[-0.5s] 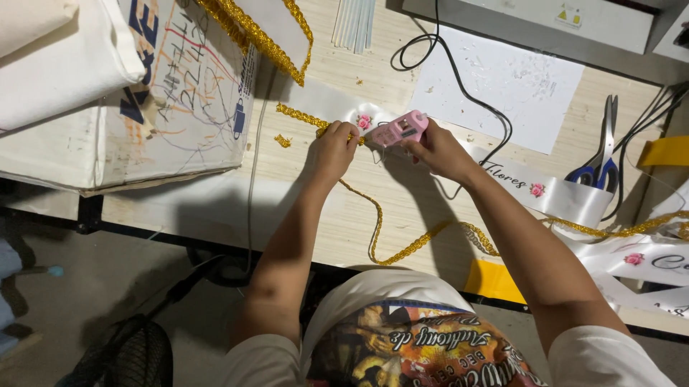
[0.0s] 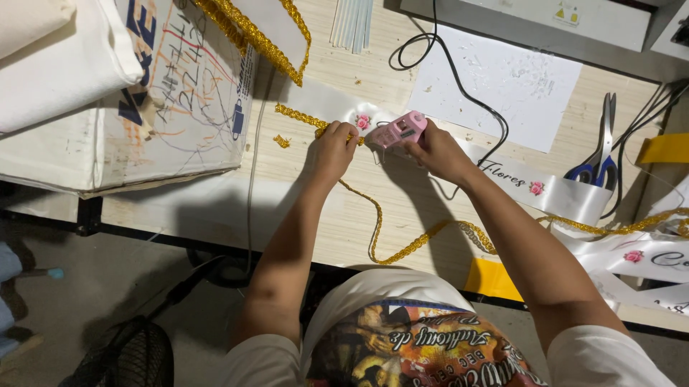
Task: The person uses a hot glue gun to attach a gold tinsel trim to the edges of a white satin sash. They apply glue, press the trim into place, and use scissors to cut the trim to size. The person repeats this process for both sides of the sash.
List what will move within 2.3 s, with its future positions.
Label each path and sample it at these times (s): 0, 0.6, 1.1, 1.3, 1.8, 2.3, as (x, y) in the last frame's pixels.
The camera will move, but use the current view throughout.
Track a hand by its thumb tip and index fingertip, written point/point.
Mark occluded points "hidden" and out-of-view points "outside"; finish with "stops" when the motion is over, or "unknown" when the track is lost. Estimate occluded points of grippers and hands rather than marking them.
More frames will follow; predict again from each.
pink hot glue gun: (399, 130) (418, 136) (432, 140) (435, 141) (448, 147) (455, 156)
right hand: (405, 144)/(412, 137) (423, 149)/(427, 142) (436, 151)/(440, 150) (441, 153)/(446, 152) (453, 159)/(460, 157) (457, 169)/(467, 161)

